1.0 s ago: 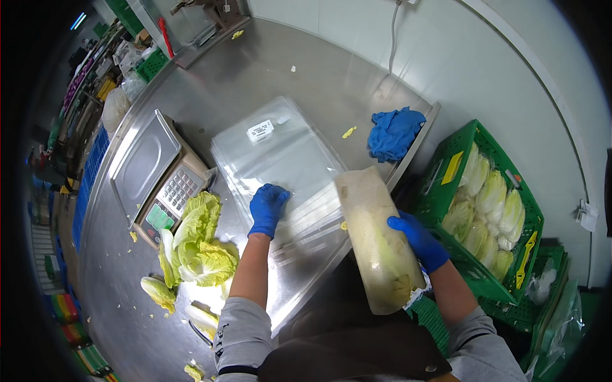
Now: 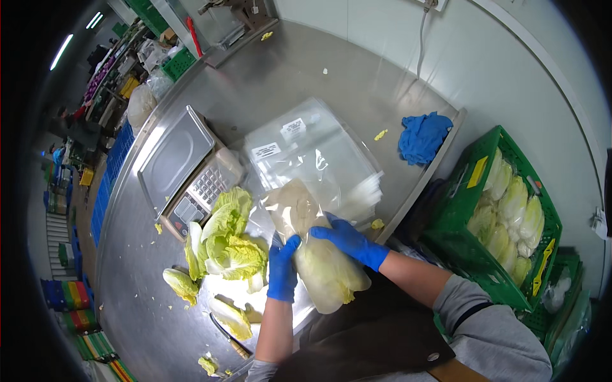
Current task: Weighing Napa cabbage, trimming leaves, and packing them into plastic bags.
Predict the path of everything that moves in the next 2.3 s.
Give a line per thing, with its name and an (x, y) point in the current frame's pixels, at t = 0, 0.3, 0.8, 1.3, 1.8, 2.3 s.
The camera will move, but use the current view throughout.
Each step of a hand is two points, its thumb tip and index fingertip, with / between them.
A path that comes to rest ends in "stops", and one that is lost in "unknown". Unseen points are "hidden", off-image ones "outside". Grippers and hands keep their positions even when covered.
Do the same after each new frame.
translucent plastic packing sleeve: (314, 246) (317, 257) (317, 255) (259, 224) (272, 193) (328, 139)
trimmed Napa cabbage: (325, 265) (325, 272) (324, 268) (260, 219) (282, 238) (299, 251)
clear plastic bag with label: (285, 186) (299, 222) (311, 241) (264, 228) (286, 247) (302, 260)
left hand: (293, 240)/(288, 225) (293, 263)/(307, 256) (303, 288)/(310, 293) (208, 239)/(225, 249) (229, 225)/(240, 225) (298, 303)/(310, 310)
right hand: (311, 233)/(309, 221) (352, 269)/(348, 254) (362, 277)/(365, 275) (294, 189)/(304, 205) (229, 239)/(233, 228) (348, 196)/(356, 167)

